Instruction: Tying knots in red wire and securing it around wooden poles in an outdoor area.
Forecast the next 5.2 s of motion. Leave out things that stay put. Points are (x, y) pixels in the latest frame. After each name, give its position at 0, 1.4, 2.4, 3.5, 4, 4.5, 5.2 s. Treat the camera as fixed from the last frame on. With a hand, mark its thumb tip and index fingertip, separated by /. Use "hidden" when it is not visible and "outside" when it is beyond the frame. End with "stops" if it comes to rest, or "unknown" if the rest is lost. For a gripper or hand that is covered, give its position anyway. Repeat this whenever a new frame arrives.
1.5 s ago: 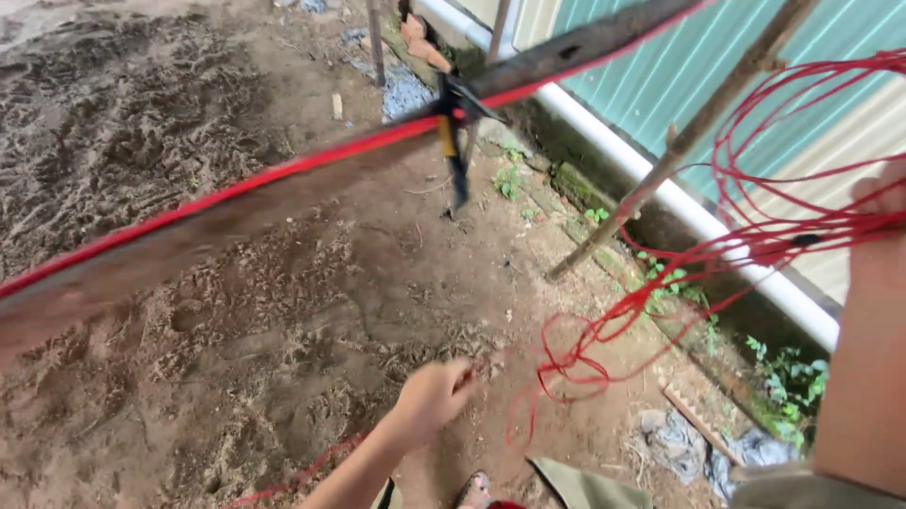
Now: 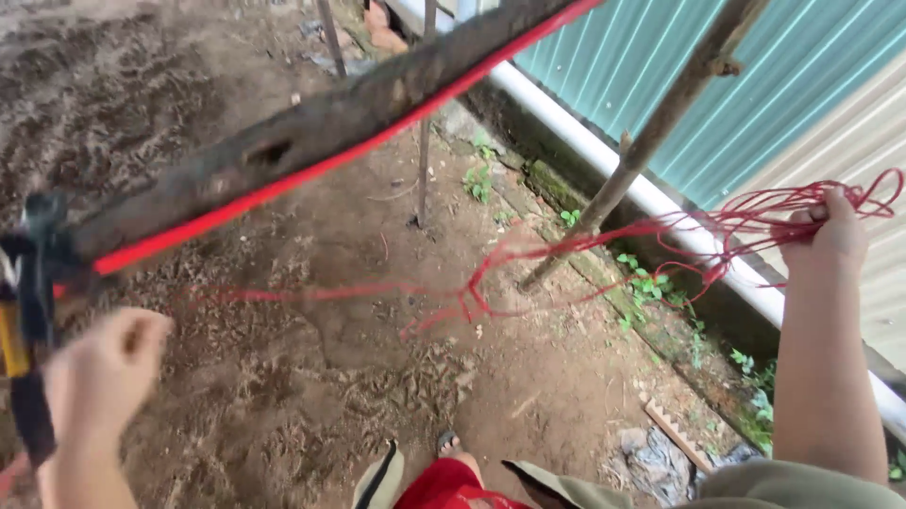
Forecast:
tangled red wire: (736, 226) (719, 198) (601, 255) (633, 227) (687, 208) (662, 214) (658, 246)
left hand: (163, 323)/(167, 329) (602, 237)/(582, 239) (591, 249)/(582, 249) (603, 228)/(599, 236) (607, 219)/(603, 229) (637, 232)/(630, 233) (642, 247)/(622, 254)
right hand: (828, 193)/(828, 203) (739, 160)/(730, 165) (593, 246)/(585, 223) (648, 227)/(637, 211) (691, 202)/(685, 183) (677, 208)/(674, 188) (657, 238)/(656, 219)

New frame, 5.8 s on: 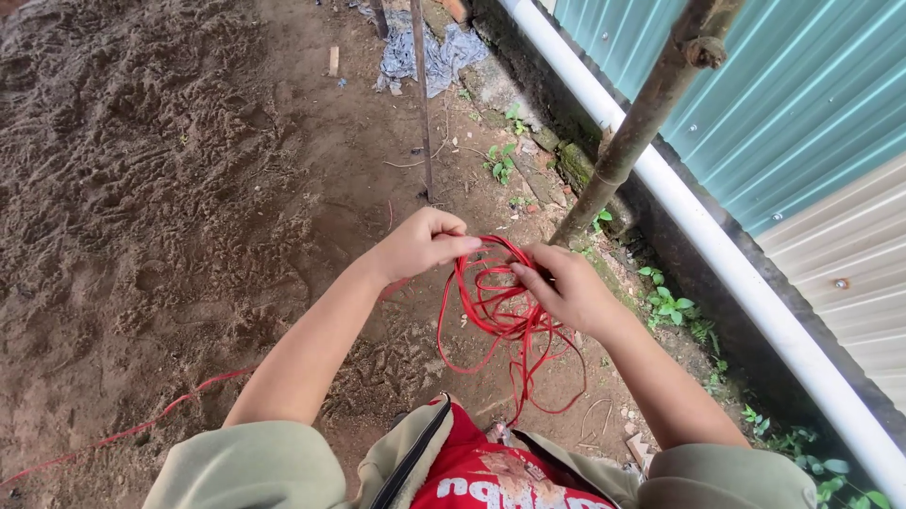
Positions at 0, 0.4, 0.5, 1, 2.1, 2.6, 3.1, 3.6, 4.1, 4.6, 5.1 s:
tangled red wire: (503, 300) (480, 284) (470, 284) (461, 285) (464, 284) (460, 282) (465, 272) (446, 279) (459, 272) stops
left hand: (475, 245)/(448, 261) (465, 251)/(434, 245) (458, 248)/(434, 250) (438, 252)/(429, 258) (427, 224)/(432, 217) (424, 232)/(430, 226) (409, 226)/(372, 203) (424, 250)/(424, 252) (421, 249)/(435, 265) (400, 243)/(424, 267) (414, 263)/(402, 248)
right hand: (516, 271)/(512, 264) (498, 265)/(499, 256) (489, 268)/(491, 262) (475, 262)/(477, 251) (492, 232)/(482, 258) (476, 238)/(476, 258) (487, 233)/(480, 256) (457, 253)/(450, 274) (476, 225)/(483, 227) (474, 238)/(478, 244) (467, 236)/(476, 245)

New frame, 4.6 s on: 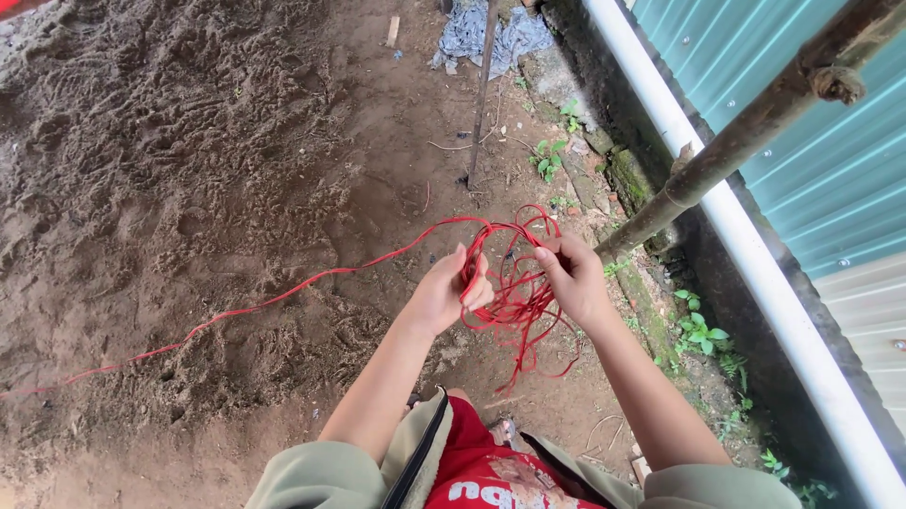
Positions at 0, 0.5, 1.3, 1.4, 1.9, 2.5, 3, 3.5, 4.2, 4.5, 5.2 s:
tangled red wire: (518, 286) (514, 280) (526, 294) (530, 295) (526, 292) (514, 290) (496, 302) (481, 295) (406, 339) (386, 350) (373, 321)
left hand: (463, 244)/(482, 272) (471, 265)/(460, 248) (487, 268)/(500, 259) (489, 268)/(504, 265) (479, 246)/(502, 248) (489, 243)/(506, 241) (497, 258)/(510, 260) (472, 268)/(457, 257) (404, 284)/(413, 280) (385, 299)/(403, 304) (371, 297)/(375, 288)
right hand: (538, 249)/(539, 255) (535, 248)/(542, 258) (553, 239)/(554, 253) (559, 236)/(559, 250) (552, 231)/(548, 248) (533, 261)/(557, 245) (503, 260)/(511, 254) (498, 233)/(503, 233) (429, 258)/(439, 259) (414, 272)/(416, 279) (377, 266)/(390, 270)

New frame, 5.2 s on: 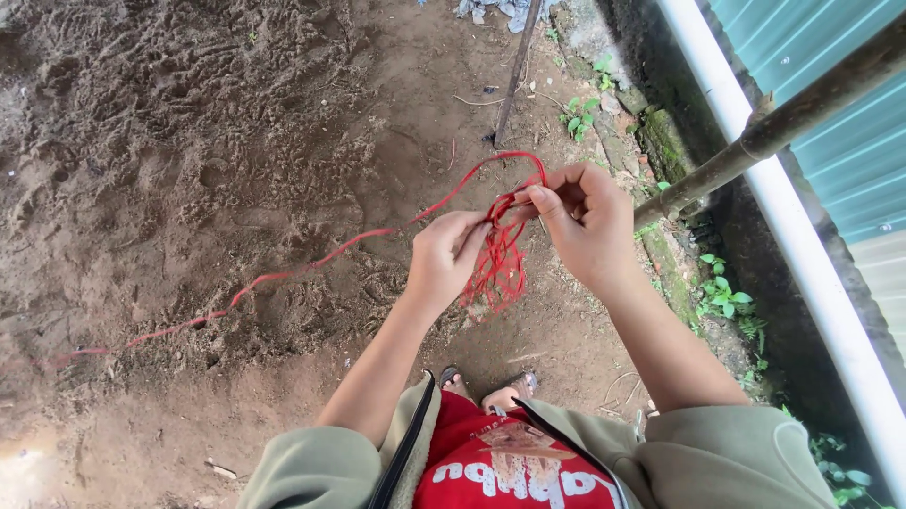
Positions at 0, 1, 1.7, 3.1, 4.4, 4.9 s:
tangled red wire: (500, 247) (477, 230) (535, 251) (472, 239) hidden (612, 265)
left hand: (485, 227)/(490, 218) (515, 283)/(483, 221) (454, 171)/(487, 190) (426, 181)/(437, 185) (574, 309)/(546, 305) (594, 274)/(597, 275)
right hand: (524, 187)/(536, 192) (479, 157)/(488, 159) (604, 351)/(583, 363) (743, 306)/(731, 299) unknown

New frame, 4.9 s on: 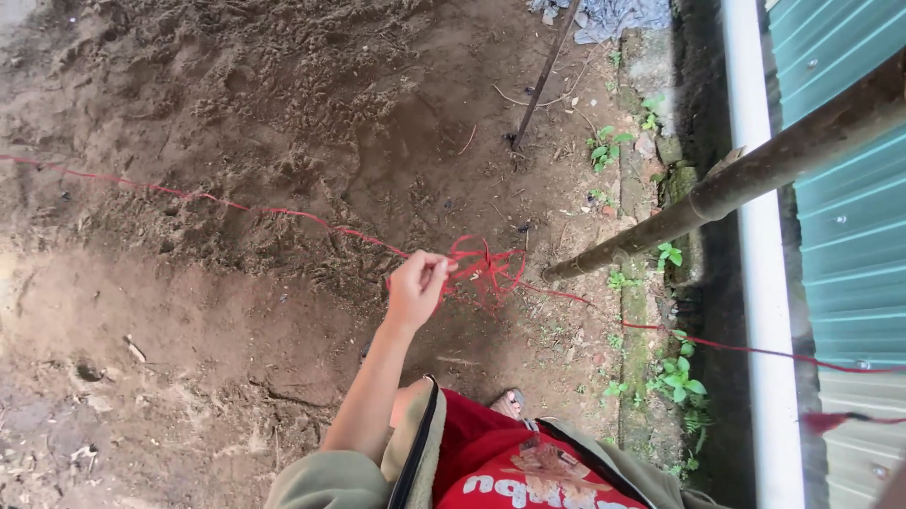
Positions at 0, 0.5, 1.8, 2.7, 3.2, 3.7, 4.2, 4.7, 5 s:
tangled red wire: (484, 269) (443, 281) (465, 276) (511, 276) (533, 262) (521, 297) (528, 296) (516, 311) (488, 334)
left hand: (444, 264)/(448, 267) (395, 222)/(404, 229) (421, 209)/(436, 198) (387, 299)/(388, 293) (545, 225)/(560, 199) (564, 260)/(565, 267) (571, 160)/(572, 164) (480, 81)/(513, 82) (522, 93)/(559, 90)
right hand: (904, 328)/(904, 332) (626, 277)/(611, 276) (505, 269)/(499, 281) (655, 137)/(634, 132) (584, 169)/(572, 179) (624, 162)/(610, 162) (637, 242)/(619, 241) (621, 289)/(595, 299) (556, 323)/(587, 300)

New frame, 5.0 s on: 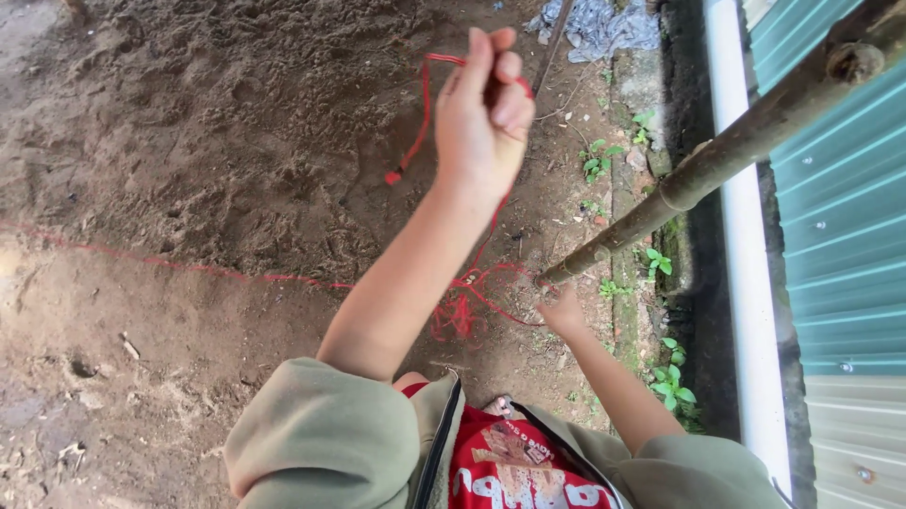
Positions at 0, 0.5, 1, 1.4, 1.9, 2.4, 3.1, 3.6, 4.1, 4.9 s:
tangled red wire: (464, 297) (441, 236) (484, 256) (529, 258) (547, 260) (511, 248) (502, 253) (480, 243) (472, 240) (478, 262)
left hand: (478, 40)/(509, 36) (626, 63)/(672, 70) (464, 224)/(474, 207) (512, 246)/(515, 221) (534, 218)/(532, 223) (505, 179)/(515, 176) (490, 144)/(501, 152) (453, 116)/(471, 118) (422, 107)/(443, 114) (513, 230)/(501, 234)
right hand: (536, 303)/(568, 283) (487, 270)/(501, 268) (584, 152)/(556, 170) (665, 134)/(637, 143) (756, 144)/(714, 148) (629, 193)/(612, 203) (560, 199)/(542, 201) (531, 204)/(530, 202) (519, 202)/(518, 208) (505, 195)/(505, 194)

